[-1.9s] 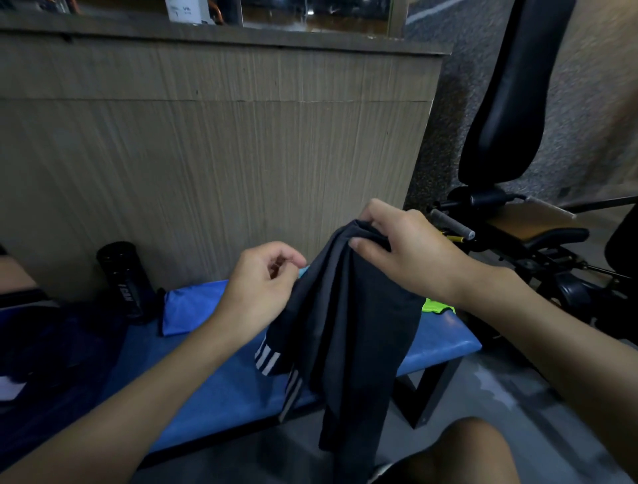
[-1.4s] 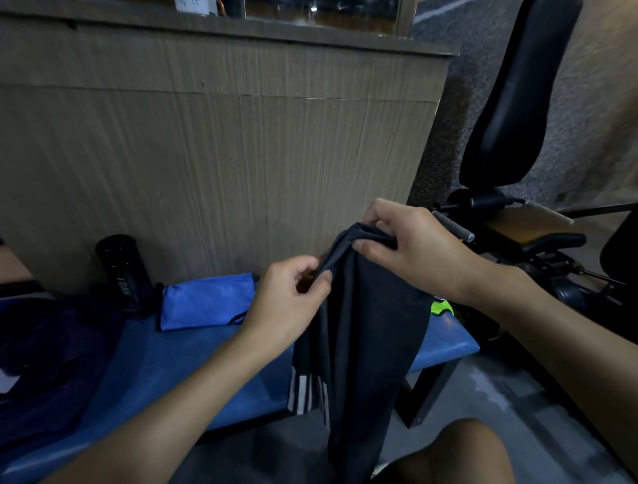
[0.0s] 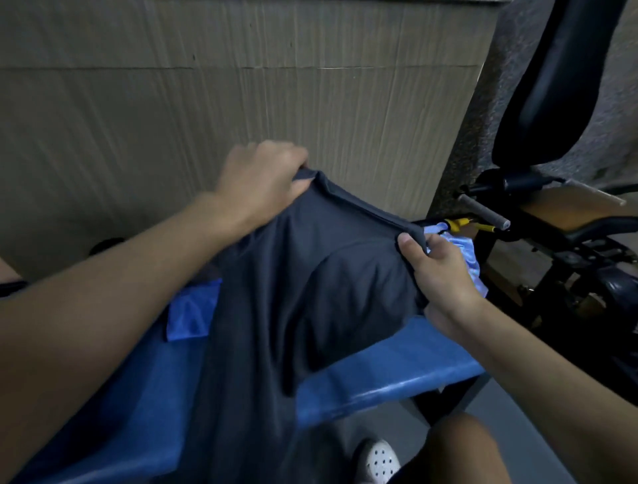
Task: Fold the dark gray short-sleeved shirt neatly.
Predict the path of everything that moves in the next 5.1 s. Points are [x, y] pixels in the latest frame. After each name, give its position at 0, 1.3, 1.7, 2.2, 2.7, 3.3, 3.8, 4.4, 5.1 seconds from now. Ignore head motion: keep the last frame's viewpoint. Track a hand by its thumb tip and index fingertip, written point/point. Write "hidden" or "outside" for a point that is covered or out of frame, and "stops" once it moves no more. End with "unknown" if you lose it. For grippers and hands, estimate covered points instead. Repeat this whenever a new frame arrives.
dark gray short-sleeved shirt: [294, 304] [351, 299] [337, 315] [316, 320] [309, 327] [302, 322] [313, 323] [300, 325] [290, 329]
left hand: [313, 164]/[301, 163] [336, 289]/[342, 289] [249, 410]/[233, 404] [181, 370]/[181, 352] [180, 403]/[165, 384] [215, 403]/[221, 389] [209, 398]/[197, 388] [188, 366]/[184, 358] [162, 331]/[178, 331]
right hand: [401, 234]/[394, 241] [383, 296]/[381, 287] [309, 395]/[306, 368] [265, 400]/[254, 362] [267, 395]/[262, 401] [244, 380]/[233, 345] [262, 390]/[248, 386] [252, 384]/[234, 373] [200, 340]/[187, 331]

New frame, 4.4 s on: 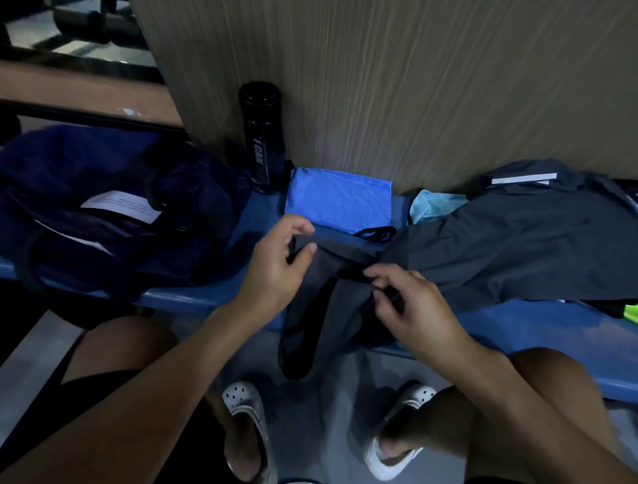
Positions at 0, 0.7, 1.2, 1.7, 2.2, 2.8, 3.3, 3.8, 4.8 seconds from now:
dark gray short-sleeved shirt: [464, 254] [482, 253] [457, 256] [457, 279] [455, 287] [423, 283] [426, 282] [429, 291] [425, 307]
left hand: [312, 247]/[314, 237] [319, 195]/[335, 202] [286, 233]/[283, 209] [310, 294]/[314, 261] [302, 258]/[300, 237] [289, 225]/[285, 223] [309, 280]/[311, 249] [337, 285]/[338, 255] [446, 313]/[452, 287]
right hand: [376, 294]/[362, 275] [350, 224]/[341, 207] [379, 269]/[386, 239] [381, 318]/[395, 302] [390, 285]/[395, 273] [412, 234]/[413, 232] [359, 299]/[365, 276] [402, 290]/[412, 268] [546, 324]/[561, 326]

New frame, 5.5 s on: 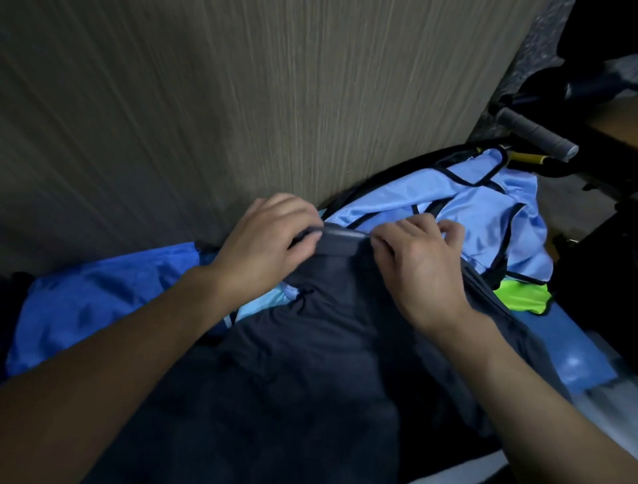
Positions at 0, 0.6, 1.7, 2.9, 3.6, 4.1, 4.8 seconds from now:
dark gray short-sleeved shirt: [309, 384] [318, 361] [322, 348] [277, 413] [339, 397] [355, 395] [179, 482]
left hand: [318, 229]/[318, 227] [328, 203]/[321, 183] [308, 228]/[310, 222] [335, 370]/[342, 360] [475, 291]/[499, 255] [469, 272]/[480, 272] [239, 337]/[260, 334]
right hand: [383, 233]/[381, 244] [414, 195]/[403, 192] [347, 184]/[349, 189] [440, 364]/[435, 355] [531, 378]/[564, 364] [542, 395]/[552, 395] outside

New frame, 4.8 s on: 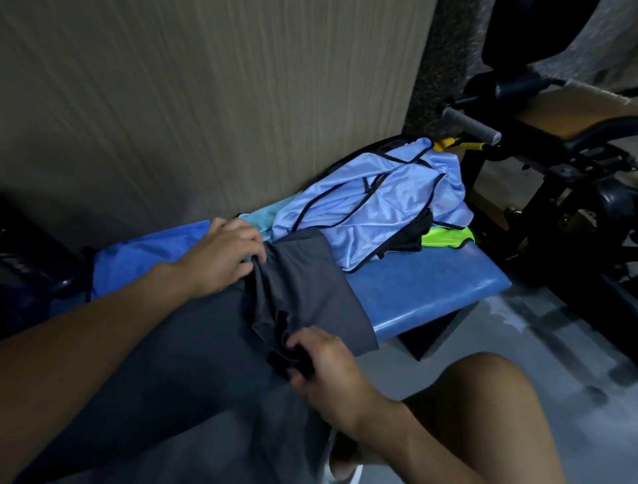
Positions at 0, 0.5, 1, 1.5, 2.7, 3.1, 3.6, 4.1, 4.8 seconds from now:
dark gray short-sleeved shirt: [219, 344] [239, 345] [247, 340] [225, 316] [240, 306] [245, 290] [237, 295] stops
left hand: [249, 270]/[262, 265] [328, 239]/[328, 225] [315, 228]/[308, 230] [283, 208]/[287, 194] [153, 356]/[159, 337] [157, 330]/[161, 303] [129, 372]/[148, 358] [116, 391]/[146, 362] [115, 344]/[116, 343]
right hand: [291, 369]/[284, 344] [348, 316]/[362, 304] [353, 312]/[356, 313] [349, 272]/[352, 270] [233, 392]/[236, 369] [233, 352]/[242, 330] [207, 431]/[202, 380] [186, 396]/[188, 393] [194, 363]/[206, 323]

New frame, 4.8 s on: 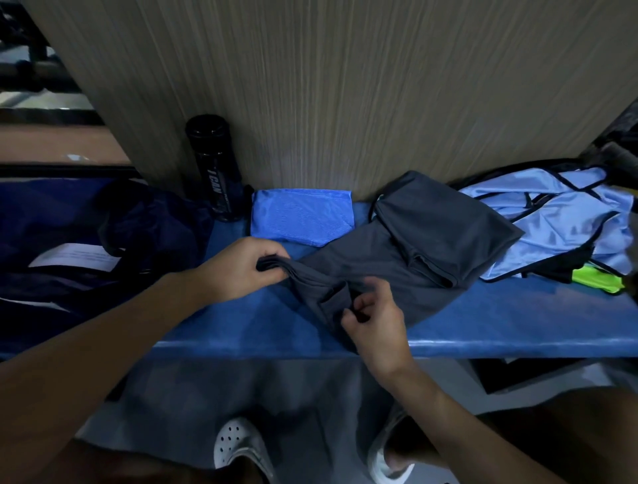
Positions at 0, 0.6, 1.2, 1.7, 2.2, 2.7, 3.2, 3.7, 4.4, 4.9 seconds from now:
dark gray short-sleeved shirt: [399, 261] [402, 255] [414, 254] [420, 255] [424, 283] [409, 290] [409, 289] [415, 287] [423, 280] [424, 279]
left hand: [286, 272]/[290, 272] [332, 241]/[332, 230] [377, 223]/[374, 198] [328, 281]/[348, 268] [348, 322]/[349, 326] [371, 299]/[375, 274] [371, 269]/[374, 250] [346, 342]/[361, 319] [362, 298]/[364, 292] [357, 283]/[364, 283]
right hand: [341, 311]/[357, 281] [419, 273]/[424, 275] [451, 286]/[462, 279] [403, 328]/[406, 314] [447, 356]/[450, 361] [457, 333]/[463, 314] [462, 302]/[465, 297] [448, 351]/[449, 338] [424, 366]/[432, 348] [430, 348]/[433, 347]

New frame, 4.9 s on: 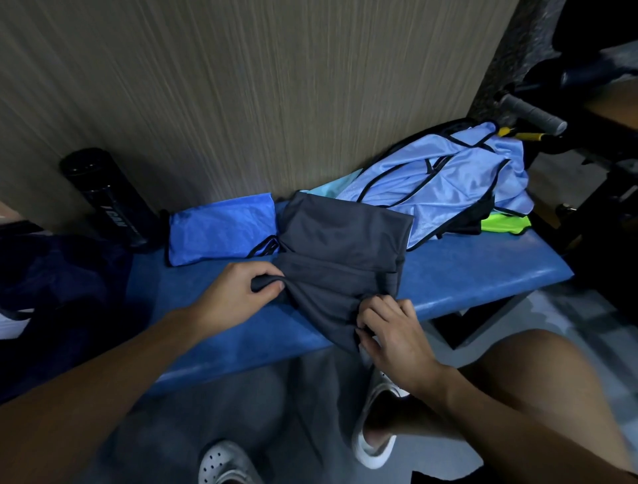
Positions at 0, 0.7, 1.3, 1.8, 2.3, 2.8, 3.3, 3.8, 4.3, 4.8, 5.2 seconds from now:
dark gray short-sleeved shirt: [341, 264] [340, 260] [336, 292] [348, 284] [355, 288] [350, 282] [352, 283] [343, 285] [323, 295] [322, 293] [285, 261]
left hand: [278, 285]/[284, 283] [274, 282]/[276, 281] [290, 255]/[290, 262] [319, 241]/[316, 215] [326, 279]/[325, 256] [322, 296]/[316, 271] [326, 287]/[319, 261] [332, 290]/[323, 251] [288, 297]/[273, 273] [293, 298]/[266, 255] [249, 260]/[220, 222]
right hand: [360, 329]/[361, 326] [359, 315]/[356, 316] [418, 273]/[415, 280] [412, 265]/[420, 275] [395, 297]/[411, 299] [417, 289]/[431, 309] [425, 292]/[430, 276] [378, 278]/[391, 254] [364, 281]/[377, 239] [369, 284]/[369, 237] [331, 245]/[336, 200]

